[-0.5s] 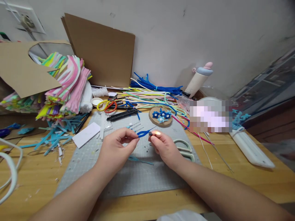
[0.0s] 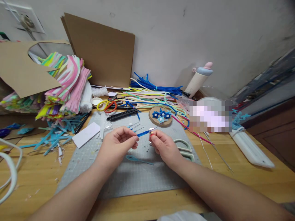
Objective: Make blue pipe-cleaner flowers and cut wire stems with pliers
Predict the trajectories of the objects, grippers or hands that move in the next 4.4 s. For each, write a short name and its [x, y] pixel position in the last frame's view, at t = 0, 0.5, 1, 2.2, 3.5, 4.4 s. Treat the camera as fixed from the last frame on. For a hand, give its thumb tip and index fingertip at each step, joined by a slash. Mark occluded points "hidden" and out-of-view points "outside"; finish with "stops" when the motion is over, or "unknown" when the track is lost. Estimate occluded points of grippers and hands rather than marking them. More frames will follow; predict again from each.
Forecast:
dark blue pipe-cleaner leaf: [142, 134] [143, 137] [139, 133] [136, 137] stops
light blue pipe-cleaner leaf: [134, 159] [134, 159] [134, 159] [134, 146] [137, 133] [138, 133]
red lighter: [151, 137] [151, 138] [151, 139] [167, 132] [160, 131] [158, 132]
left hand: [141, 137]/[136, 137] [140, 141]/[136, 139] [135, 136]/[132, 135] [133, 148]/[130, 149] [136, 134]/[132, 135] [136, 134]/[132, 136]
right hand: [151, 135]/[151, 141] [149, 139]/[151, 142] [150, 139]/[152, 143] [168, 127]/[163, 134] [159, 132]/[160, 133] [157, 134]/[159, 134]

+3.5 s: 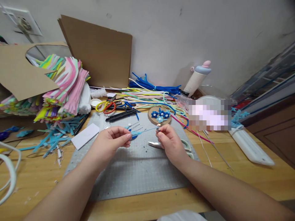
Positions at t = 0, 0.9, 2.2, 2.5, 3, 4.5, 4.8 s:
red lighter: [158, 131] [157, 132] [153, 138] [152, 138] [150, 140] stops
right hand: [157, 132]/[159, 133] [156, 134]/[157, 134] [151, 138]/[152, 138] [150, 139]/[151, 139] [150, 139]/[152, 141] stops

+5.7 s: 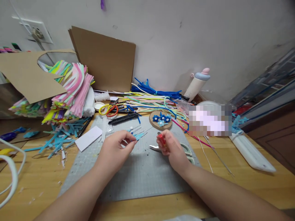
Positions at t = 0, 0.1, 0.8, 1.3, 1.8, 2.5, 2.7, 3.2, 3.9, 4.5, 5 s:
light blue pipe-cleaner leaf: [139, 136] [137, 138] [138, 146] stops
red lighter: [161, 139] [171, 133] [171, 134] [176, 135] stops
light blue pipe-cleaner flower: [161, 123] [161, 123] [161, 123] [161, 123] [151, 144] [137, 143] [134, 136] [130, 132] [132, 132] stops
white-handled scissors: [166, 150] [166, 150] [166, 150] [166, 150] [166, 150] [173, 152] [173, 152] [171, 144] [157, 157] stops
left hand: [134, 142]/[135, 142] [133, 143]/[134, 145] [133, 140]/[131, 140] [132, 137]/[131, 140] [145, 145]/[144, 141] [138, 139]/[133, 140] [136, 137]/[130, 138] [131, 133]/[127, 131] [132, 134]/[129, 132] [133, 135]/[130, 134] [133, 135]/[131, 134]
right hand: [164, 132]/[160, 139] [176, 127]/[169, 134] [172, 137]/[171, 135] [173, 120]/[169, 120] [152, 138]/[152, 140] [186, 162]/[178, 153] [182, 162]/[178, 155] [169, 165]/[167, 146] [154, 169]/[161, 161] stops

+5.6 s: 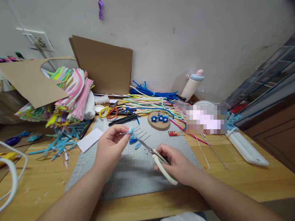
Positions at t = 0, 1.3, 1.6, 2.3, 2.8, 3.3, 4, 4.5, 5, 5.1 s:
right hand: [152, 166]/[159, 160] [154, 165]/[160, 161] [154, 165]/[160, 162] [153, 167]/[160, 164] [163, 164]/[162, 166] [155, 162]/[163, 158] [155, 164]/[161, 160] [155, 163]/[161, 160] [154, 164]/[162, 162] [154, 163]/[162, 162]

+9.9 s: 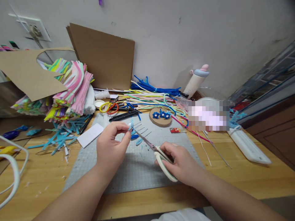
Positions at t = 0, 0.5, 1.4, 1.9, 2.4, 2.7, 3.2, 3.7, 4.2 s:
light blue pipe-cleaner flower: [130, 126] [133, 127] [134, 129] [136, 135] [138, 135] [135, 133] [139, 139] [140, 134] [147, 131]
white-handled scissors: [157, 151] [157, 151] [160, 151] [173, 152] [173, 151] [172, 152] [173, 156] [172, 159] [171, 160]
left hand: [129, 131]/[128, 129] [130, 133]/[131, 131] [133, 133]/[131, 132] [137, 135]/[134, 137] [140, 136]/[137, 138] [137, 133]/[134, 136] [139, 138]/[138, 139] [138, 134]/[139, 134] [153, 115]/[154, 113]
right hand: [156, 160]/[163, 159] [155, 161]/[162, 158] [161, 159]/[168, 158] [179, 156]/[182, 156] [179, 156]/[181, 155] [179, 157]/[181, 157] [180, 160]/[182, 159] [182, 164]/[182, 162] [183, 165]/[183, 163]

